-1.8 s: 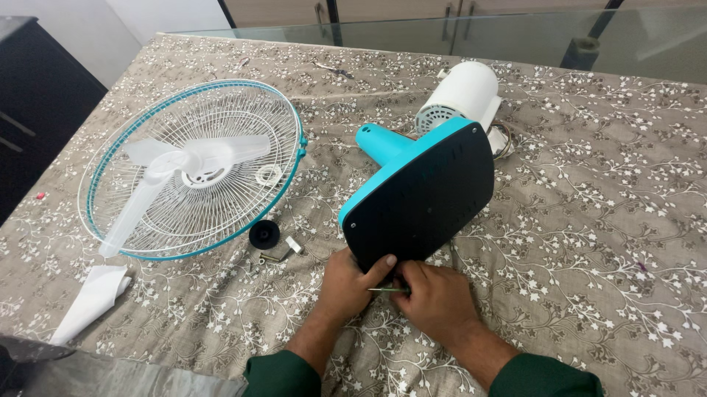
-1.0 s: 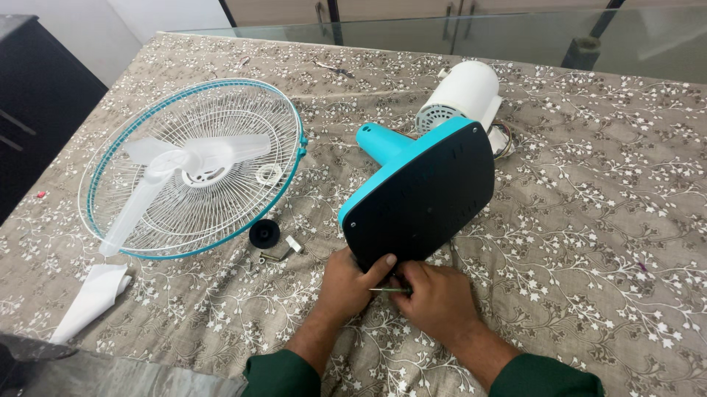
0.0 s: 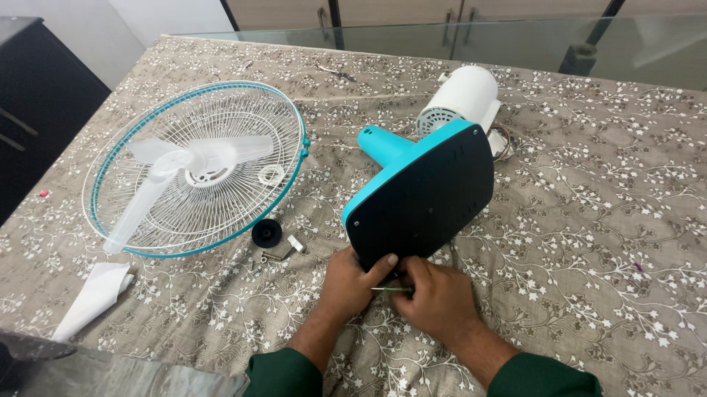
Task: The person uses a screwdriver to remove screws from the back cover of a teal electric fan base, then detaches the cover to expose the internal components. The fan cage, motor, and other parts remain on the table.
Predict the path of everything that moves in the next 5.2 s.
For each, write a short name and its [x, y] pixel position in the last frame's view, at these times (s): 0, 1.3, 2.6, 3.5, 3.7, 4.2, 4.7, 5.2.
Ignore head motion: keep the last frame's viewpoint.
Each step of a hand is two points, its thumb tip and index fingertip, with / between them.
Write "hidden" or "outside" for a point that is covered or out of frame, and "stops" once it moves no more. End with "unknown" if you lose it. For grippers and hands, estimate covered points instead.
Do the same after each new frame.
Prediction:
green screwdriver: [398, 289] [453, 281] [399, 317] [389, 267] [388, 267] [390, 268] [392, 255] [392, 254]
left hand: [394, 258]/[383, 257] [368, 249]/[342, 218] [250, 290]/[242, 288] [344, 223]/[345, 194] [343, 226]/[345, 198] [343, 225]/[346, 198] [345, 225]/[347, 202] [355, 239]/[341, 204]
right hand: [396, 286]/[406, 274] [425, 282]/[429, 281] [380, 332]/[388, 321] [388, 256]/[361, 254] [388, 253]/[359, 255] [390, 256]/[362, 256] [390, 247]/[373, 249] [378, 258]/[383, 249]

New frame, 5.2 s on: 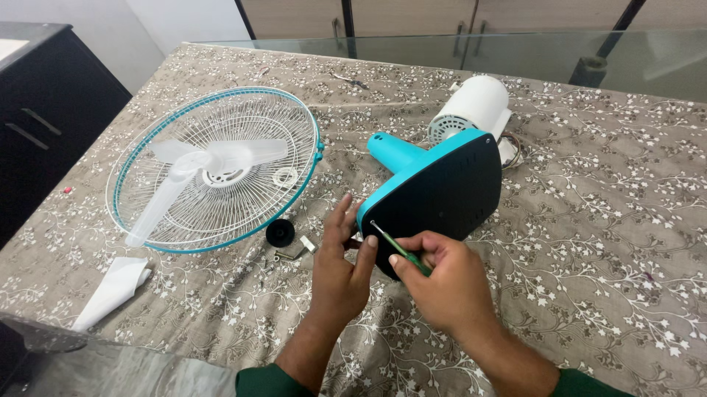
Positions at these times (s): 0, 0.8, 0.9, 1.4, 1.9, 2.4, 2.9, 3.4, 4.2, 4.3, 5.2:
green screwdriver: [405, 254] [399, 260] [400, 257] [397, 243] [396, 245] [415, 252] [415, 250] [416, 247] [419, 244] [415, 245] [445, 239]
left hand: [371, 238]/[358, 203] [378, 232]/[384, 221] [377, 233]/[385, 222] [377, 236]/[351, 205] [378, 237]/[357, 210] [378, 236]/[357, 208] [379, 237]/[357, 209] [380, 236]/[356, 208] [379, 230]/[376, 206] [378, 230]/[377, 207] [375, 222]/[372, 217]
right hand: [393, 257]/[397, 249] [404, 274]/[399, 250] [407, 266]/[401, 248] [410, 246]/[408, 252] [408, 245]/[412, 274] [400, 253]/[422, 242] [407, 254]/[430, 252] [406, 253]/[434, 240] [410, 251]/[431, 231] [408, 252]/[427, 237] [443, 244]/[452, 229]

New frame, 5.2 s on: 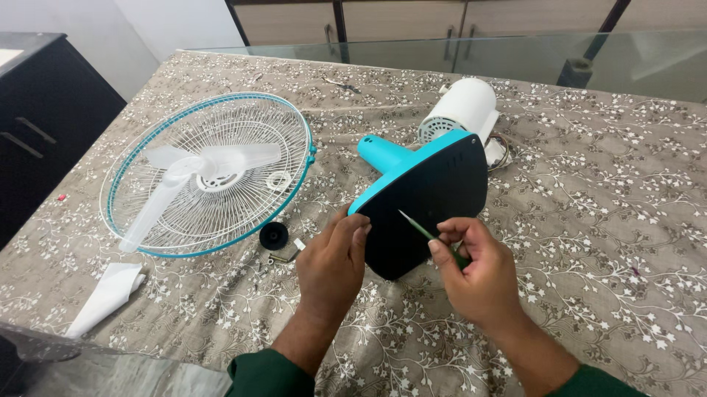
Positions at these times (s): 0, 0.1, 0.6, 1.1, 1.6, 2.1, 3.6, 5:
teal fan base with black cover: [420, 196] [418, 197] [417, 198] [417, 199] [418, 199] [416, 199] [416, 199] [440, 214]
green screwdriver: [435, 240] [432, 240] [428, 262] [426, 265] [427, 266] [427, 266] [429, 264] [501, 244]
left hand: [365, 226]/[362, 220] [362, 222]/[360, 218] [366, 223]/[361, 212] [366, 220]/[355, 220] [375, 217]/[359, 219] [373, 239]/[348, 237] [273, 270]/[267, 260] [412, 208]/[373, 153]
right hand: [433, 245]/[442, 231] [438, 247]/[443, 238] [440, 267]/[441, 261] [436, 270]/[437, 265] [437, 270]/[439, 265] [438, 271]/[438, 266] [441, 270]/[440, 267] [467, 258]/[475, 246]

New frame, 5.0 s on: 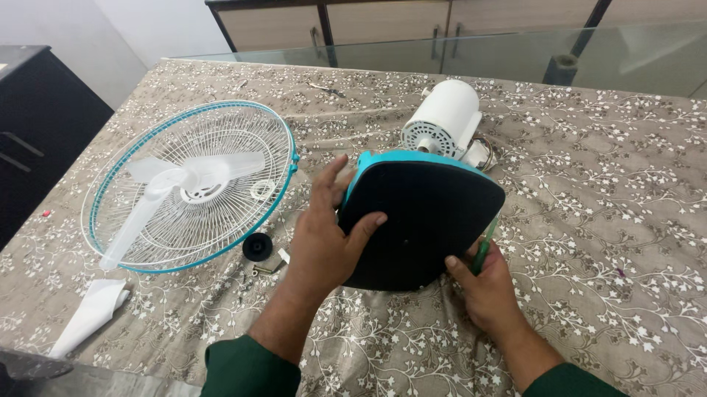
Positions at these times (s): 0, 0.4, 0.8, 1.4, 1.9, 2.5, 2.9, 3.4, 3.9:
teal fan base with black cover: [420, 218] [422, 211] [420, 203] [440, 197] stops
green screwdriver: [484, 246] [482, 249] [485, 246] [509, 250] [434, 313] [432, 311] [434, 312] [431, 297] [422, 286]
small silver screw: [421, 287] [421, 287] [421, 287] [421, 287] [421, 287] [421, 287] [402, 259] [399, 264] [393, 258]
left hand: [384, 216]/[344, 161] [383, 265]/[353, 234] [388, 253]/[362, 228] [415, 248]/[389, 223] [406, 244]/[399, 239] stops
right hand: [451, 260]/[459, 249] [449, 252]/[458, 242] [457, 247]/[460, 241] [524, 249]/[493, 235] [438, 307]/[419, 314] [437, 303]/[419, 313] [439, 300]/[416, 308] [439, 296]/[421, 306] [426, 302]/[427, 284]

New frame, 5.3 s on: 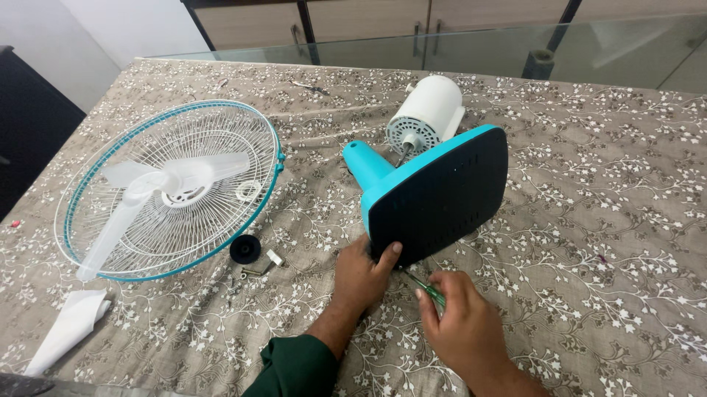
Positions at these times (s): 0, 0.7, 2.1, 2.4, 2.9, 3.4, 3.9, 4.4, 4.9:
green screwdriver: [428, 289] [422, 293] [427, 283] [418, 282] [426, 282] [419, 275] [422, 289] [426, 295] [429, 295]
right hand: [419, 290]/[435, 279] [418, 296]/[429, 276] [429, 287]/[438, 282] [421, 294]/[430, 291] [423, 288]/[432, 283] [423, 285]/[434, 273] [415, 293]/[424, 275] [435, 302]/[421, 304] [440, 305]/[424, 306]

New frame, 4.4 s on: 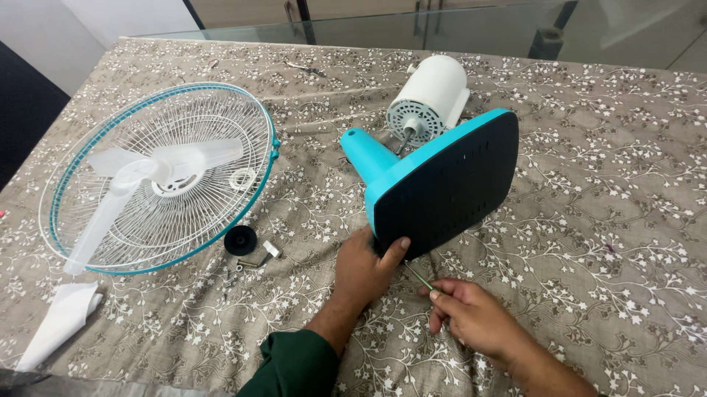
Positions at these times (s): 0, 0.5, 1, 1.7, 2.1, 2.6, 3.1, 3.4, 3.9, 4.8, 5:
green screwdriver: [428, 286] [430, 285] [421, 270] [416, 266] [417, 270] [414, 265] [417, 269] [417, 276] [419, 271] [433, 301] [424, 305]
left hand: [407, 240]/[391, 231] [407, 239]/[392, 231] [407, 237]/[393, 230] [405, 237]/[389, 234] [405, 238]/[390, 232] [406, 238]/[389, 233] [404, 238]/[387, 235] [404, 240]/[386, 233] [404, 245]/[390, 240] [392, 266]/[395, 241] [392, 265]/[394, 240]
right hand: [436, 293]/[422, 295] [442, 295]/[424, 296] [434, 278]/[432, 284] [426, 272]/[431, 269] [428, 288]/[430, 280] [422, 271]/[440, 273] [424, 280]/[435, 271] [426, 284]/[437, 285] [427, 284]/[435, 274] [436, 301]/[418, 297] [427, 301]/[411, 301]

